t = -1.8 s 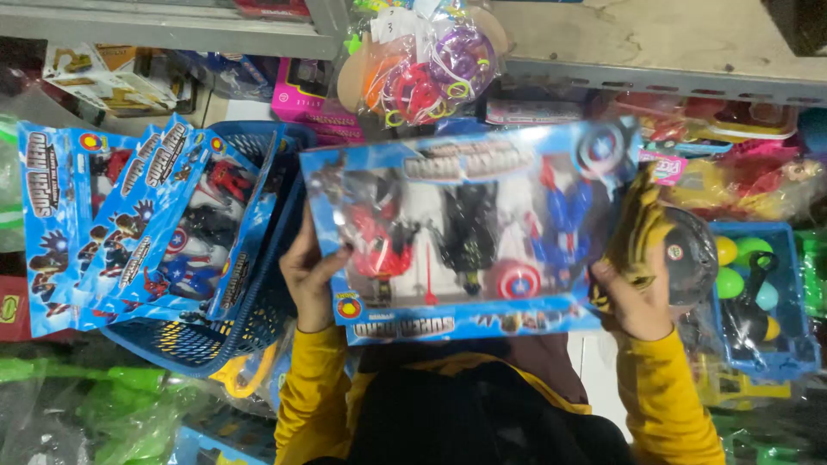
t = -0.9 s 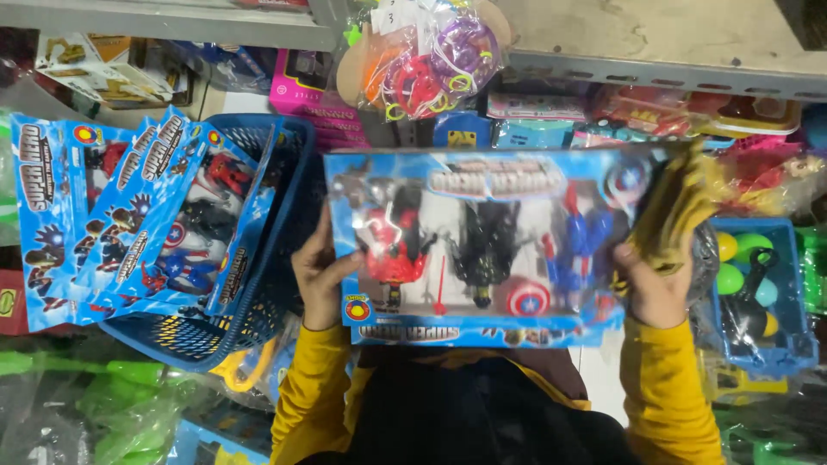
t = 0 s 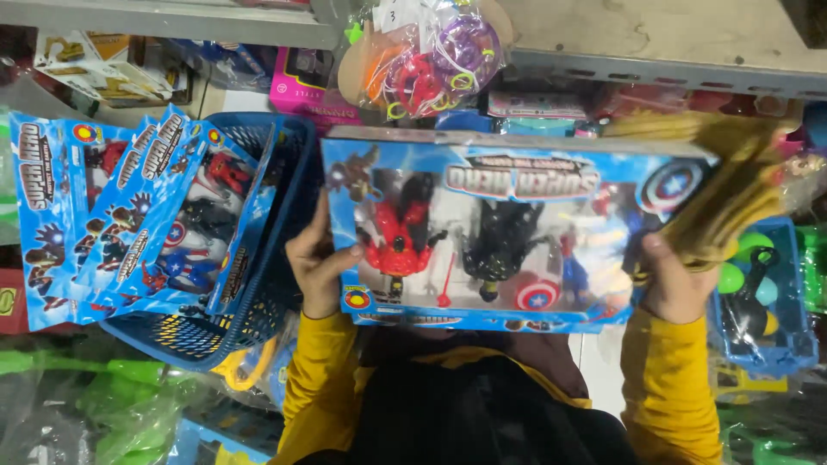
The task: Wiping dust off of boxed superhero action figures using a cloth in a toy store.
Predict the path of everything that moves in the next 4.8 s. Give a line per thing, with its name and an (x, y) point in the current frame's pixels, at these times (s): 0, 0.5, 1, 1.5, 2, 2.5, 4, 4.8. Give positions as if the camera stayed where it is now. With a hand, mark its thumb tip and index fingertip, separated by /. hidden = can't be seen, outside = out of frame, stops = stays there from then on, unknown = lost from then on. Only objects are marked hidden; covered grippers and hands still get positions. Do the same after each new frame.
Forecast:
blue superhero action figure box: (507, 230) (503, 243) (526, 211) (516, 186) (551, 223) (552, 196) (552, 215) (537, 230)
folded yellow cloth: (717, 183) (716, 177) (715, 146) (784, 139) (790, 143) (737, 192) (696, 198) (769, 183)
left hand: (360, 254)/(328, 191) (373, 250)/(347, 188) (357, 256)/(374, 204) (431, 254)/(398, 190) (452, 275)/(435, 211) (443, 264)/(420, 203) (447, 290)/(427, 221) (439, 297)/(426, 228)
right hand: (650, 244)/(684, 220) (664, 231)/(686, 216) (680, 209)/(694, 162) (796, 204)/outside (708, 205)/(725, 200) (665, 241)/(663, 229) (604, 250)/(680, 205) (657, 232)/(676, 211)

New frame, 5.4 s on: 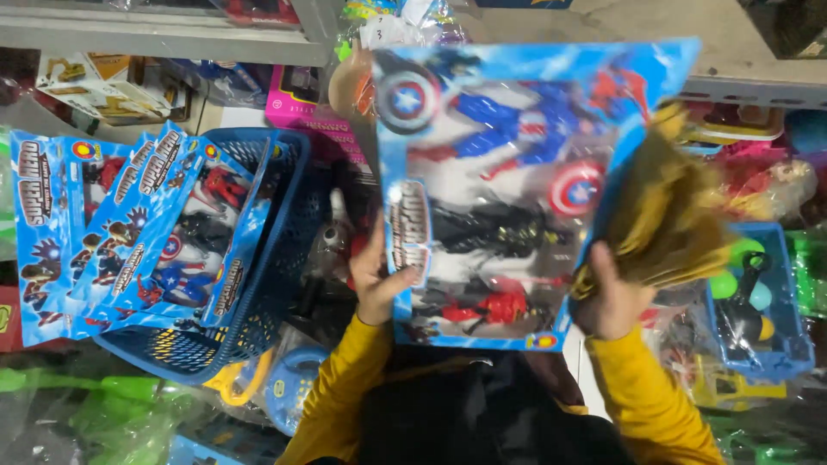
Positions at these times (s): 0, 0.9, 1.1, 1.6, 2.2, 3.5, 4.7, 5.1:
blue superhero action figure box: (510, 194) (471, 144) (449, 137) (465, 150) (512, 184) (475, 154) (482, 174) (449, 150)
folded yellow cloth: (665, 207) (602, 235) (601, 229) (604, 218) (639, 235) (611, 223) (602, 226) (568, 242)
left hand: (415, 272)/(390, 208) (385, 243)/(349, 178) (382, 230)/(334, 173) (391, 248)/(354, 185) (417, 260)/(392, 201) (399, 247)/(361, 183) (400, 261)/(377, 197) (377, 241)/(339, 181)
right hand: (596, 249)/(642, 219) (564, 284)/(597, 258) (569, 279)/(603, 246) (570, 260)/(607, 220) (588, 267)/(608, 247) (563, 276)/(596, 246) (567, 254)/(614, 222) (544, 278)/(588, 241)

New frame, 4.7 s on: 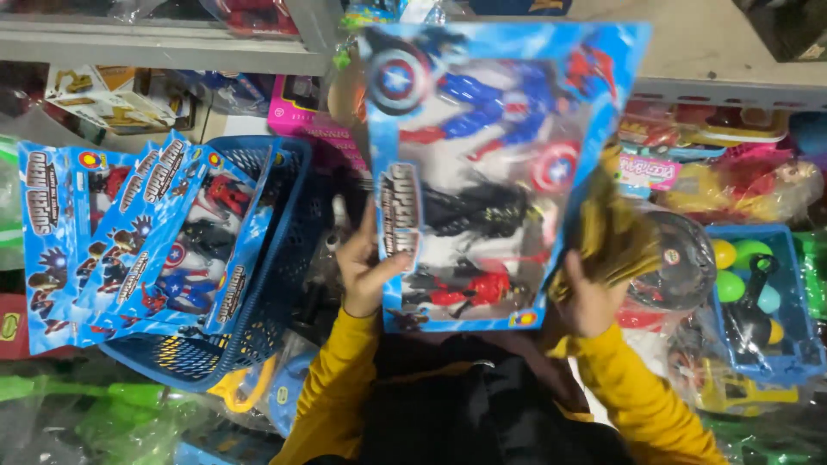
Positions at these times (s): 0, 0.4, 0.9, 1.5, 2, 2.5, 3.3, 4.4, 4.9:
blue superhero action figure box: (488, 176) (456, 151) (433, 136) (465, 147) (512, 156) (516, 230) (533, 238) (539, 246) (503, 229)
folded yellow cloth: (607, 230) (573, 245) (587, 242) (628, 232) (685, 263) (724, 217) (728, 236) (745, 243) (686, 265)
left hand: (405, 260)/(383, 196) (382, 239)/(346, 180) (379, 231)/(333, 178) (396, 242)/(353, 186) (478, 271)/(432, 215) (395, 248)/(357, 183) (398, 257)/(365, 196) (407, 257)/(378, 192) (377, 255)/(342, 193)
right hand: (571, 258)/(620, 227) (548, 282)/(593, 245) (560, 288)/(599, 251) (587, 276)/(627, 252) (640, 277)/(634, 241) (668, 257)/(700, 229) (688, 277)/(698, 271) (697, 279)/(702, 279) (643, 292)/(662, 270)

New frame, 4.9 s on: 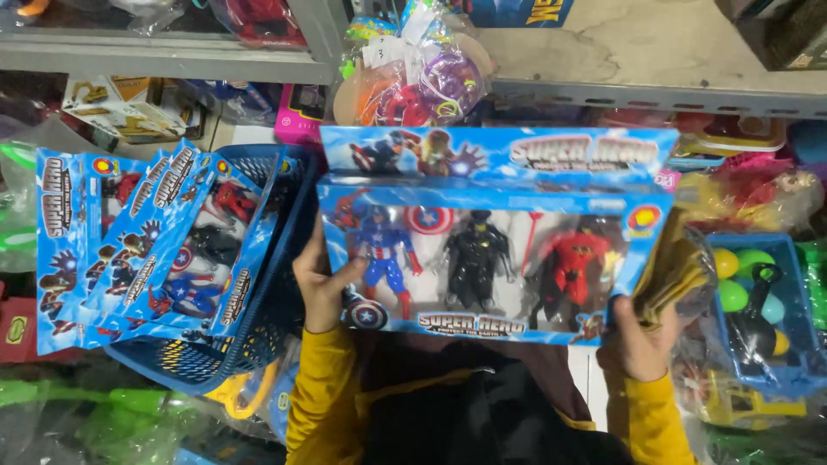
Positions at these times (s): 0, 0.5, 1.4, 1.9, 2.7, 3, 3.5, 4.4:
blue superhero action figure box: (491, 235) (511, 216) (557, 275) (478, 175) (489, 247) (484, 250) (466, 250) (471, 247)
folded yellow cloth: (675, 269) (690, 273) (677, 402) (643, 236) (673, 237) (565, 251) (550, 181) (505, 308)
left hand: (367, 262)/(333, 202) (372, 242)/(340, 174) (438, 270)/(440, 258) (469, 297)/(461, 259) (384, 287)/(367, 238) (385, 291)/(369, 240) (381, 292)/(369, 242) (375, 278)/(364, 230)
right hand: (633, 296)/(651, 273) (638, 291)/(659, 268) (594, 383)/(672, 361) (614, 263)/(608, 256) (651, 260)/(664, 251) (531, 314)/(526, 278) (498, 221)/(523, 167) (518, 346)/(495, 298)

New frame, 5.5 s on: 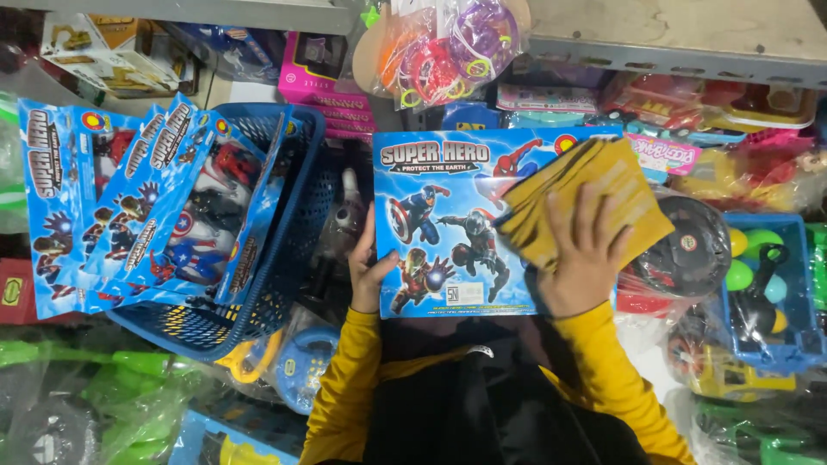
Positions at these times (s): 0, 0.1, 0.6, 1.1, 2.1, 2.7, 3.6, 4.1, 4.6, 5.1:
folded yellow cloth: (584, 204) (530, 249) (577, 172) (575, 145) (409, 194) (413, 278) (438, 287) (515, 282) (575, 281) (580, 248)
left hand: (396, 257)/(377, 204) (395, 257)/(378, 203) (399, 264)/(381, 203) (397, 263)/(379, 204) (383, 251)/(372, 210) (342, 242)/(376, 218) (386, 234)/(381, 202) (389, 240)/(379, 198) (400, 248)/(385, 199) (400, 243)/(382, 194)
right hand: (545, 255)/(561, 195) (528, 290)/(500, 236) (556, 231)/(577, 162) (538, 203)/(547, 140) (453, 224)/(401, 191) (451, 304)/(406, 292) (439, 334)/(398, 319) (509, 319)/(462, 313) (561, 323)/(523, 313) (550, 292)/(528, 252)

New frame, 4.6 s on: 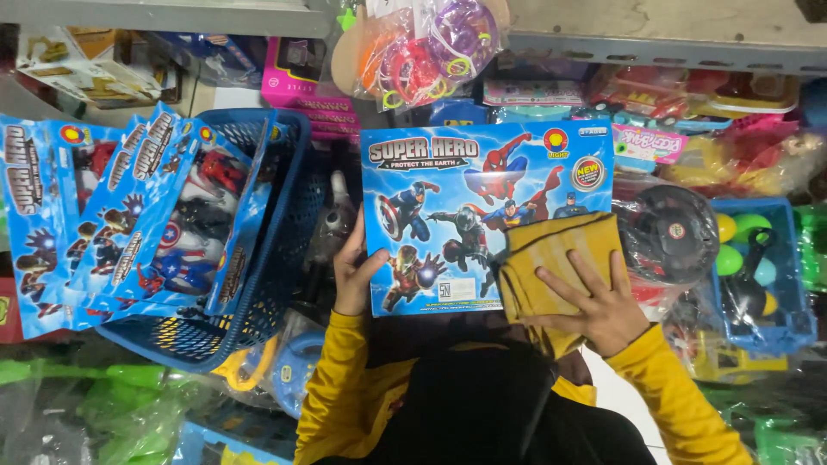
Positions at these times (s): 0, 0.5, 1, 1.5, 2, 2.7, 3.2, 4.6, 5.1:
folded yellow cloth: (562, 278) (565, 244) (507, 258) (487, 193) (438, 159) (443, 181) (443, 268) (536, 287) (544, 251)
left hand: (386, 253)/(369, 203) (385, 248)/(366, 199) (386, 243)/(367, 197) (398, 253)/(370, 197) (402, 251)/(375, 199) (359, 239)/(367, 204) (373, 238)/(361, 203) (376, 229)/(368, 194) (369, 234)/(362, 200)
right hand: (550, 321)/(512, 313) (538, 289)/(514, 251) (504, 301)/(469, 262) (489, 244)/(453, 208) (440, 208)/(401, 165) (453, 232)/(418, 186) (454, 304)/(414, 291) (515, 318)/(486, 308) (537, 288)/(500, 252)

